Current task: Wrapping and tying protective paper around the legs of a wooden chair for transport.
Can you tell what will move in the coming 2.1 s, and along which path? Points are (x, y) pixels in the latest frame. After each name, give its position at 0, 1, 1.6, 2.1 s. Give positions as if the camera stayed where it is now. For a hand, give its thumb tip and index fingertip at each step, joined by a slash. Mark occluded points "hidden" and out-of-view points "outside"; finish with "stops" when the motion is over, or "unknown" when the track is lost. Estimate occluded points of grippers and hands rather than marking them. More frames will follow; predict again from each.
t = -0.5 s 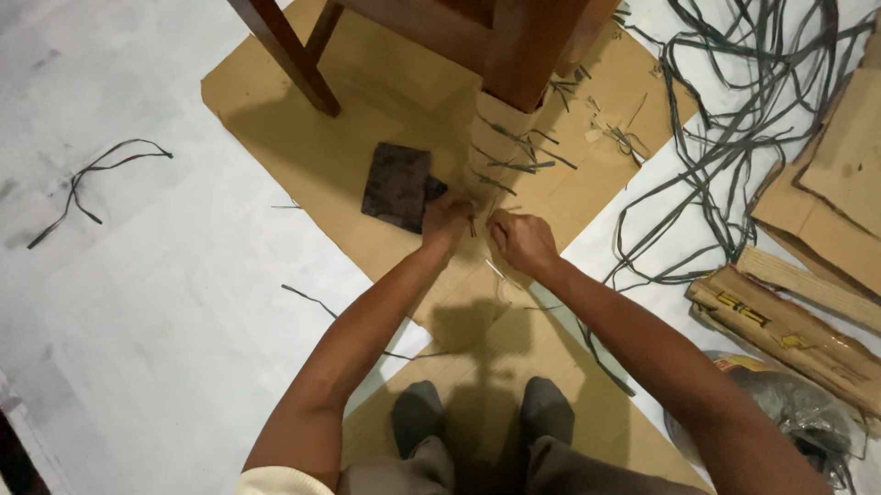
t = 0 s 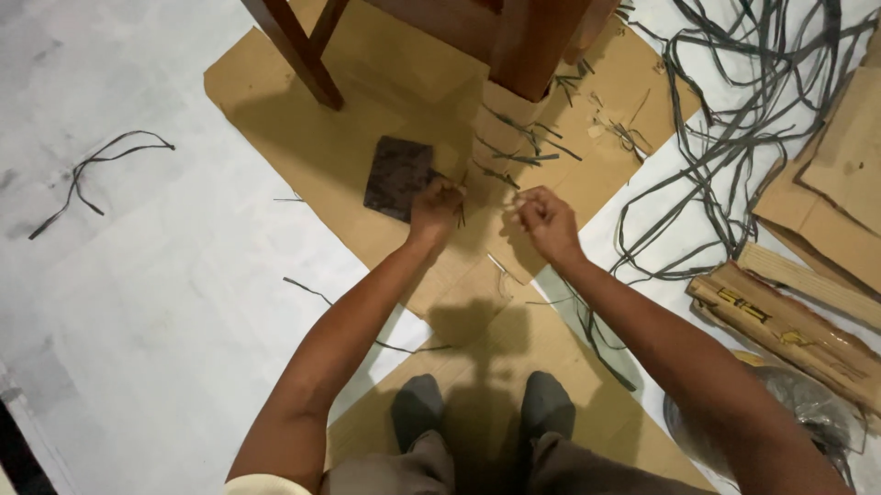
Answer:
left hand: (463, 194)/(461, 194) (469, 204)/(473, 199) (490, 200)/(487, 203) (490, 204)/(489, 203)
right hand: (521, 207)/(514, 202) (498, 224)/(496, 222) (497, 226)/(487, 225) (497, 193)/(493, 192)

